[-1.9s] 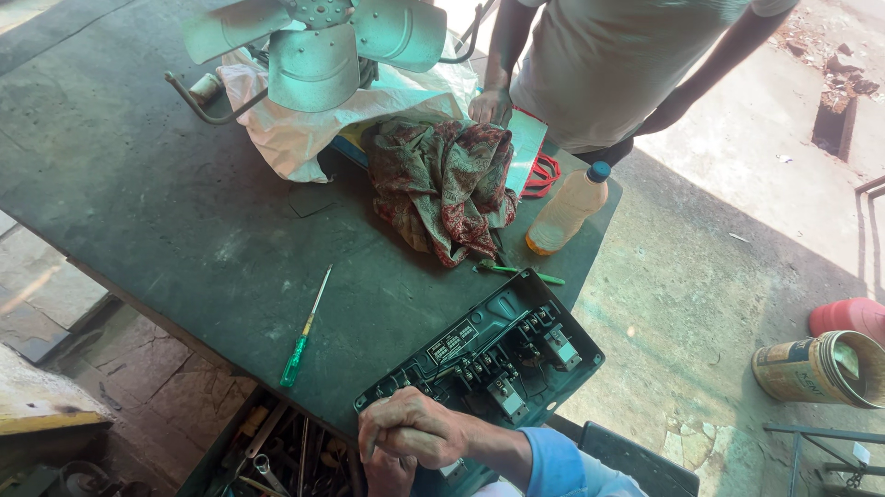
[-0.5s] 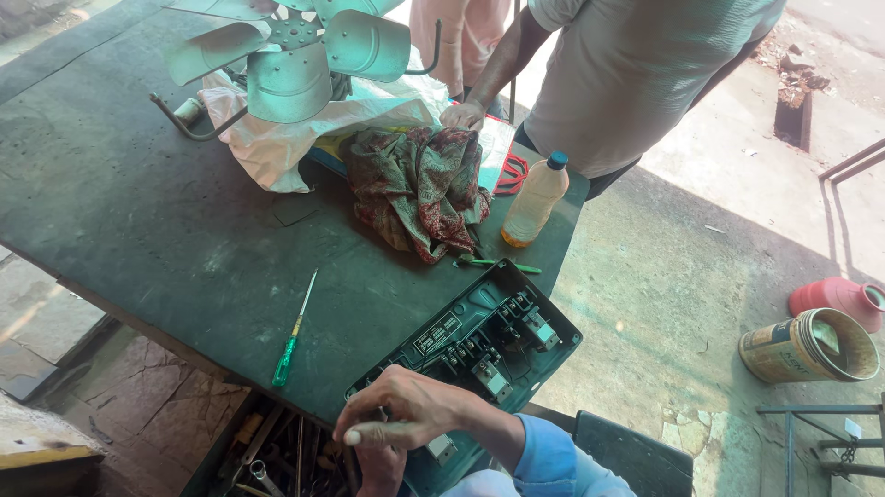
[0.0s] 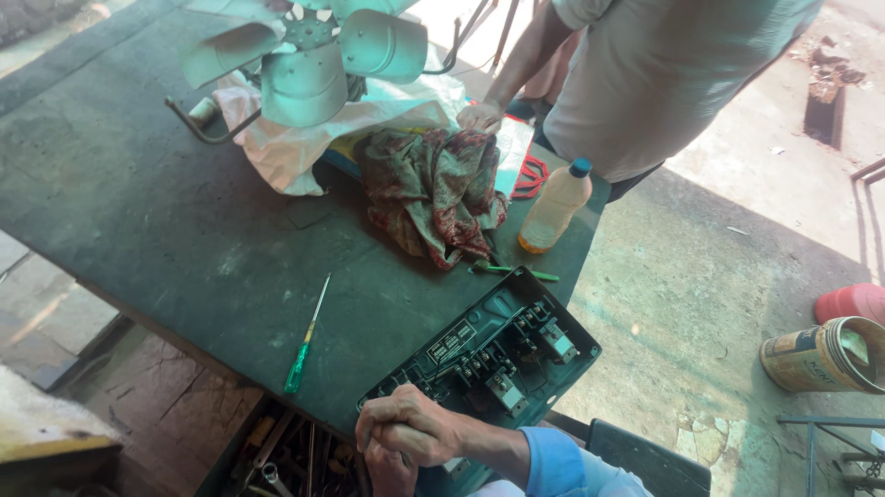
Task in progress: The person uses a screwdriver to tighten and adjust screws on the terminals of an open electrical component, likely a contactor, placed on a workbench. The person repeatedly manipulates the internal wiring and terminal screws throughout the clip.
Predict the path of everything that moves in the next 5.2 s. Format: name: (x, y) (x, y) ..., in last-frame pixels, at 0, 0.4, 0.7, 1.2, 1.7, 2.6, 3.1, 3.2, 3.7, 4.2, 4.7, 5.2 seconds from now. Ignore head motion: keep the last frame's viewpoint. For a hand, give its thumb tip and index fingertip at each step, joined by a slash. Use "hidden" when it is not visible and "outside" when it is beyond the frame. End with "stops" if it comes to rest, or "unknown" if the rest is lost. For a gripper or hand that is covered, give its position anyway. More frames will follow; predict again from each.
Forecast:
green-handled screwdriver with orange-sleeved shaft: hidden hidden hidden hidden hidden (405, 407) (393, 403) stops
right hand: (388, 434)/(370, 446) (394, 435)/(379, 443) (401, 437)/(390, 439) (404, 439)/(394, 427) (412, 416)/(398, 420) (506, 304)/(539, 329) (553, 326)/(580, 355) (629, 322)/(648, 353) (511, 355)/(549, 389) (506, 376)/(546, 402) (464, 403)/(501, 427) (437, 460)/(469, 472)

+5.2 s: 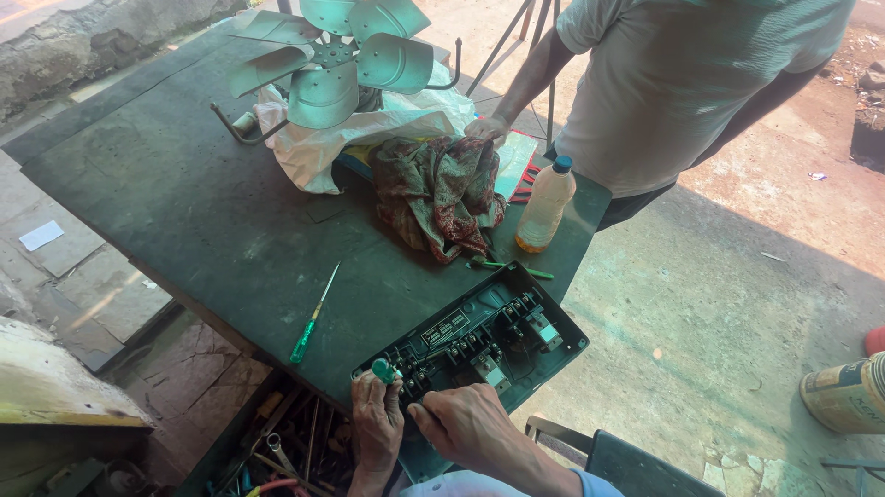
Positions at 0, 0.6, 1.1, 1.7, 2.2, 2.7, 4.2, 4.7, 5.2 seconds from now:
green-handled screwdriver with orange-sleeved shaft: (382, 370) (379, 375) (381, 374) (378, 371) hidden hidden (364, 360) (361, 360) hidden
left hand: (400, 380)/(395, 375) (400, 382)/(394, 378) (400, 382)/(396, 376) (401, 392)/(391, 373) (402, 386)/(397, 372) (406, 386)/(385, 367) (419, 394)/(379, 365) (419, 394)/(381, 366) (413, 390)/(379, 364)
right hand: (413, 411)/(443, 426) (417, 436)/(441, 446) (412, 416)/(439, 422) (352, 375)/(331, 373) (373, 381)/(361, 391) (383, 376)/(370, 391) (388, 369)/(370, 382) (384, 374)/(368, 386) (380, 377)/(365, 388)

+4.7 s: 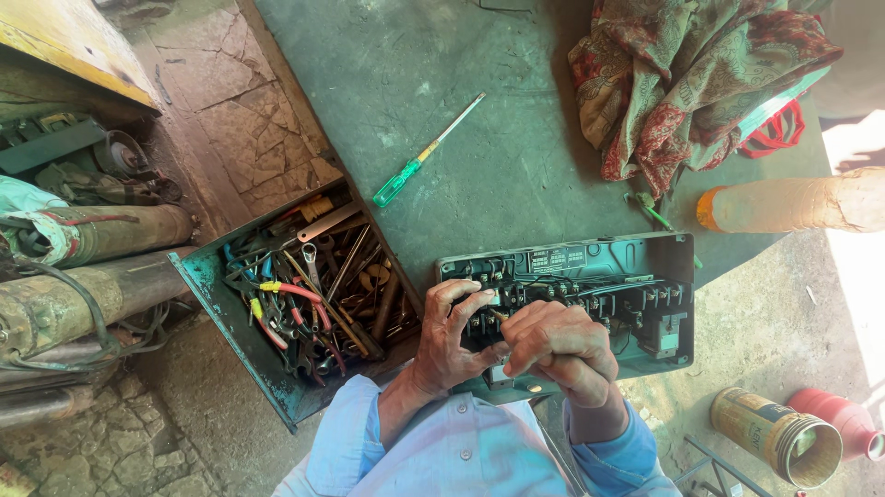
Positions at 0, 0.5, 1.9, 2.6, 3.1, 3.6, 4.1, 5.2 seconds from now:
green-handled screwdriver with orange-sleeved shaft: (520, 327) hidden hidden hidden hidden hidden hidden (597, 399)
left hand: (515, 350)/(488, 294) (514, 346)/(491, 295) (505, 338)/(507, 326) (507, 337)/(506, 325) (505, 343)/(503, 327) (505, 342)/(504, 319) (496, 350)/(502, 328) (488, 347)/(483, 343)
right hand: (547, 371)/(519, 370) (541, 371)/(516, 373) (501, 377)/(517, 368) (505, 370)/(516, 361) (499, 375)/(507, 380) (522, 356)/(509, 345) (547, 389)/(529, 390) (656, 368)/(631, 351)

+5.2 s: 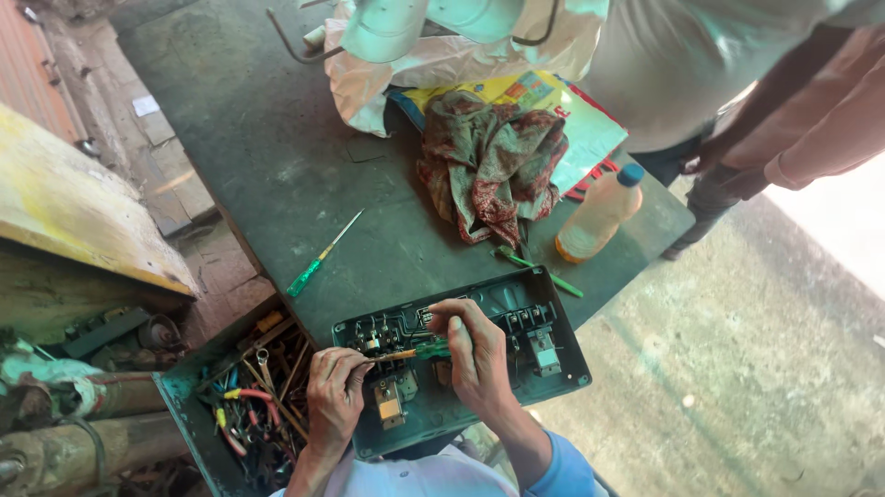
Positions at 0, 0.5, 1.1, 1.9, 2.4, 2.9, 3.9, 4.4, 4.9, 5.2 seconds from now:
green-handled screwdriver with orange-sleeved shaft: (412, 353) (409, 338) (384, 331) (365, 338) (364, 341) (355, 340) (321, 328) hidden hidden hidden
left hand: (371, 360)/(364, 356) (367, 353)/(357, 349) (344, 343)/(347, 322) (344, 351)/(348, 326) (344, 349)/(346, 327) (344, 349)/(346, 327) (343, 347)/(340, 325) (364, 354)/(361, 340) (367, 362)/(369, 348) (380, 365)/(373, 352)
right hand: (455, 316)/(434, 308) (439, 310)/(436, 301) (408, 312)/(403, 299) (374, 323)/(380, 311) (374, 327)/(383, 318) (361, 334)/(368, 321) (325, 336)/(324, 316) (339, 368)/(312, 380) (344, 361)/(344, 363) (433, 393)/(430, 411)

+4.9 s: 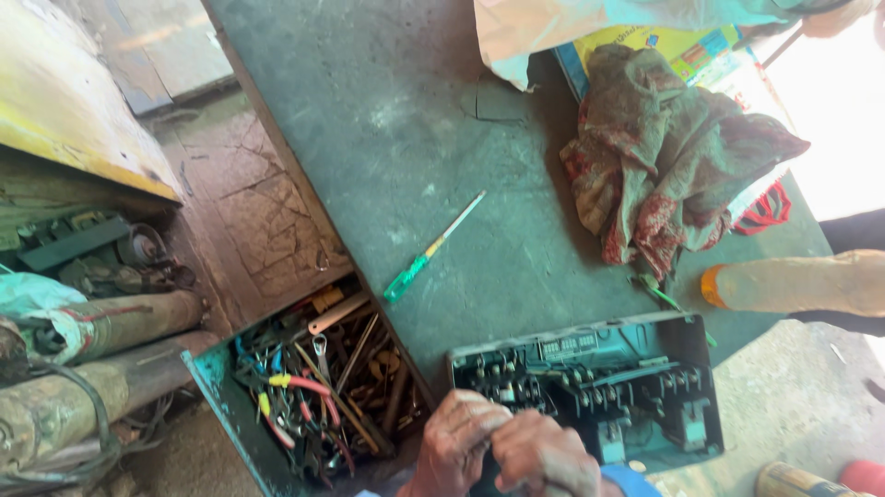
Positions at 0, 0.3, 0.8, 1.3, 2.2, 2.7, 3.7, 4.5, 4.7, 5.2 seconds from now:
left hand: (496, 426)/(503, 414) (508, 429)/(504, 415) (508, 427)/(507, 414) (508, 428)/(506, 414) (500, 423)/(506, 411) (498, 427)/(504, 413) (501, 437)/(501, 412) (509, 429)/(491, 378) stops
right hand: (516, 469)/(518, 474) (530, 436)/(526, 457) (534, 430)/(521, 455) (496, 463)/(510, 465) (501, 458)/(505, 465) (497, 466)/(504, 473) (542, 494)/(545, 489) (558, 484)/(547, 477) (565, 477)/(553, 485) (554, 474)/(543, 478)

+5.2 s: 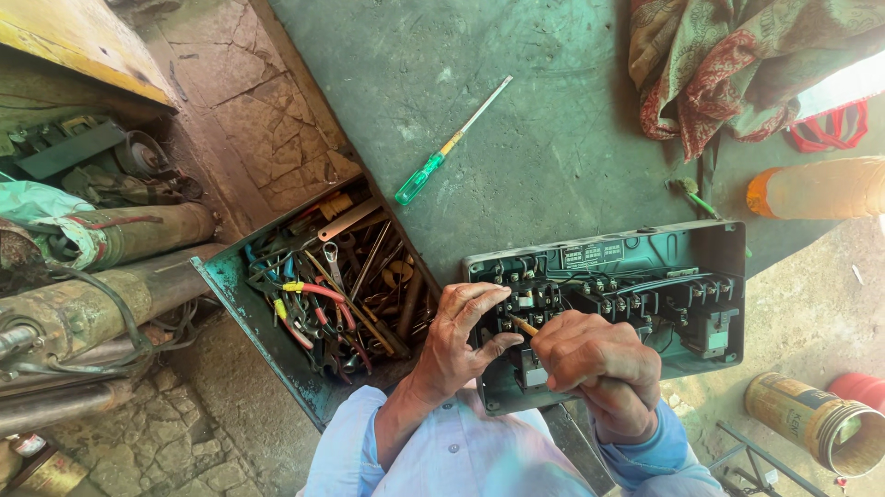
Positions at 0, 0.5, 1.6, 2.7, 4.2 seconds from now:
green-handled screwdriver with orange-sleeved shaft: (539, 335) (537, 337) (521, 332) (532, 330) (581, 350)
right hand: (581, 383)/(567, 388) (571, 379)/(559, 381) (537, 376)/(533, 384) (565, 394)/(545, 393) (643, 390)/(616, 391)

